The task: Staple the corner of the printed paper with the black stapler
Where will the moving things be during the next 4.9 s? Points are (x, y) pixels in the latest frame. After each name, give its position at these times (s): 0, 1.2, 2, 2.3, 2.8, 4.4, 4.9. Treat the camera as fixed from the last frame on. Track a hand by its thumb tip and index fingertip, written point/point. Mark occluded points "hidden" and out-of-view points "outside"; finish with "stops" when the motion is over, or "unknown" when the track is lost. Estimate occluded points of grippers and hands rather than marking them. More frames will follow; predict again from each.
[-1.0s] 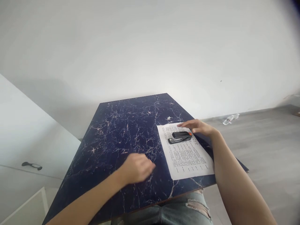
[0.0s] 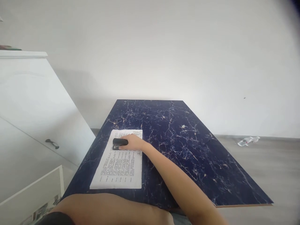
black stapler with orange button: (123, 144) (124, 144) (124, 144) (124, 144) (124, 144) (127, 143) (151, 147)
printed paper sheets: (120, 158) (120, 158) (120, 158) (120, 158) (120, 158) (125, 157) (151, 162)
small strip of staples: (164, 117) (142, 122) hidden hidden hidden hidden (124, 120)
right hand: (118, 149)/(118, 145) (149, 125)/(148, 118) (136, 124)/(134, 123) (142, 126)/(140, 126) (134, 133)/(134, 129) (129, 138)/(125, 131) (151, 141)/(145, 133)

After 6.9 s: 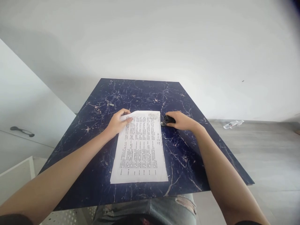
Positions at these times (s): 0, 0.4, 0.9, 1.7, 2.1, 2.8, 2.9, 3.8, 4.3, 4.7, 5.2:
black stapler with orange button: (170, 120) (167, 121) (168, 121) (164, 121) (162, 122) (158, 122) (158, 123) (158, 123) (168, 117) (178, 113) (168, 108)
printed paper sheets: (141, 146) (138, 150) (138, 150) (146, 154) (145, 154) (145, 154) (145, 154) (145, 154) (148, 153) (148, 154) (152, 141)
left hand: (132, 118)/(131, 116) (132, 120)/(131, 115) (132, 120)/(133, 117) (137, 124)/(137, 122) (137, 124)/(138, 122) (137, 124)/(138, 122) (137, 124)/(138, 122) (137, 124)/(138, 122) (136, 122)/(137, 118) (144, 137)/(147, 137) (152, 145)/(152, 129)
right hand: (167, 124)/(169, 121) (165, 124)/(167, 122) (165, 124)/(167, 122) (161, 126)/(161, 123) (159, 126)/(159, 123) (154, 117)/(159, 124) (154, 117)/(159, 123) (152, 120)/(155, 122) (166, 109)/(168, 117) (173, 113)/(177, 113) (166, 111)/(169, 108)

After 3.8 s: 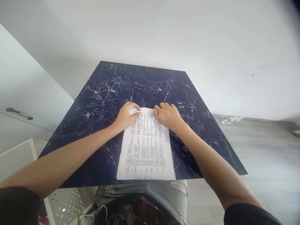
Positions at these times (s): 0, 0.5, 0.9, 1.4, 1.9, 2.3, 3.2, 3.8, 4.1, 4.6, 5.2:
black stapler with orange button: (160, 113) (171, 108) (182, 104) (173, 98) (148, 115) (151, 116) (151, 115) (148, 110) (151, 106) (151, 104) (152, 107)
printed paper sheets: (146, 143) (149, 142) (150, 143) (154, 131) stops
left hand: (139, 113)/(140, 111) (138, 111)/(139, 107) (146, 126)/(148, 127) (154, 135)/(154, 119) (136, 108)/(141, 106) (135, 107)/(139, 107) (131, 104)/(137, 107) (126, 100)/(134, 101) (128, 102)/(134, 101) (132, 104)/(136, 102) (147, 127)/(150, 126)
right hand: (155, 110)/(158, 112) (170, 99)/(171, 108) (177, 104)/(181, 104) (171, 101)/(174, 98) (147, 117)/(146, 112) (169, 106)/(161, 106) (155, 120)/(153, 117) (156, 114)/(147, 111) (160, 112)/(150, 108) (161, 110)/(154, 105) (154, 110)/(155, 109)

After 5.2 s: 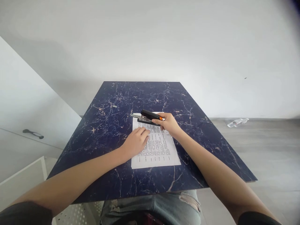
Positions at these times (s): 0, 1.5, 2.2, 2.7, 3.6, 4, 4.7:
black stapler with orange button: (151, 117) (148, 125) stops
left hand: (148, 136)/(151, 135) (137, 128)/(134, 127) (115, 112)/(116, 109) (124, 114)/(124, 114) (135, 122)/(134, 118) (136, 126)/(136, 123) (135, 127)/(136, 124)
right hand: (153, 120)/(153, 119) (152, 129)/(149, 128) (179, 111)/(176, 107) (170, 112)/(166, 109) (169, 114)/(165, 113) (168, 114)/(165, 114) (167, 114)/(164, 115)

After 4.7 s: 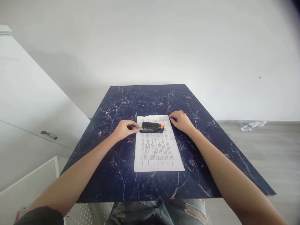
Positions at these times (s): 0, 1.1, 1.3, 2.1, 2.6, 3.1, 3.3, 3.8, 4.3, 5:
black stapler with orange button: (152, 128) (151, 126) (151, 126) (180, 129) (180, 129) (180, 129) (177, 130) (137, 135) (119, 136) (119, 136)
printed paper sheets: (157, 142) (157, 142) (155, 142) (186, 147) (186, 147) (186, 147) (180, 148) (138, 154) (119, 155) (119, 155)
small strip of staples: hidden (182, 111) (182, 111) (182, 111) (182, 111) (182, 111) (182, 111) (182, 111) (182, 111) (152, 109)
left hand: (139, 130)/(139, 128) (142, 126)/(142, 124) (140, 122)/(139, 121) (140, 124)/(140, 124) (140, 125)/(140, 125) (137, 120)/(136, 119) (115, 111)/(116, 110) (102, 113)/(95, 116) (102, 113)/(95, 116) (103, 114)/(93, 114)
right hand: (171, 118)/(168, 119) (155, 132)/(152, 125) (155, 132)/(152, 126) (193, 130)/(184, 122) (195, 111)/(197, 116) (194, 123)/(185, 118) (187, 132)/(177, 126) (144, 137)/(135, 133) (145, 115)/(142, 112) (151, 110)/(150, 108)

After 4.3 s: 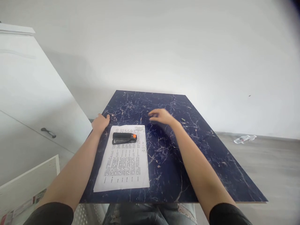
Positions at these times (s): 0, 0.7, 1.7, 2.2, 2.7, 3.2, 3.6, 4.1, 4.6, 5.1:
black stapler with orange button: (125, 138) (125, 138) (124, 138) (139, 138) (167, 126) (177, 129) (174, 131) (171, 130) stops
printed paper sheets: (124, 157) (124, 157) (125, 158) (142, 157) (151, 159) (152, 157) (151, 162) (151, 164) (152, 167) (152, 168)
small strip of staples: (183, 120) (156, 116) (122, 118) stops
left hand: (109, 115)/(101, 118) (109, 116)/(100, 115) (109, 117)/(100, 117) (109, 116)/(102, 115) (144, 129)/(145, 125) (146, 130)/(147, 128) stops
right hand: (151, 121)/(149, 117) (156, 116)/(155, 114) (116, 141)/(117, 137) (139, 144)/(138, 139) (166, 131)/(164, 126) (176, 131)/(177, 130) (172, 133)/(171, 131) (168, 131)/(165, 128) (166, 130)/(160, 124) (167, 131)/(160, 124)

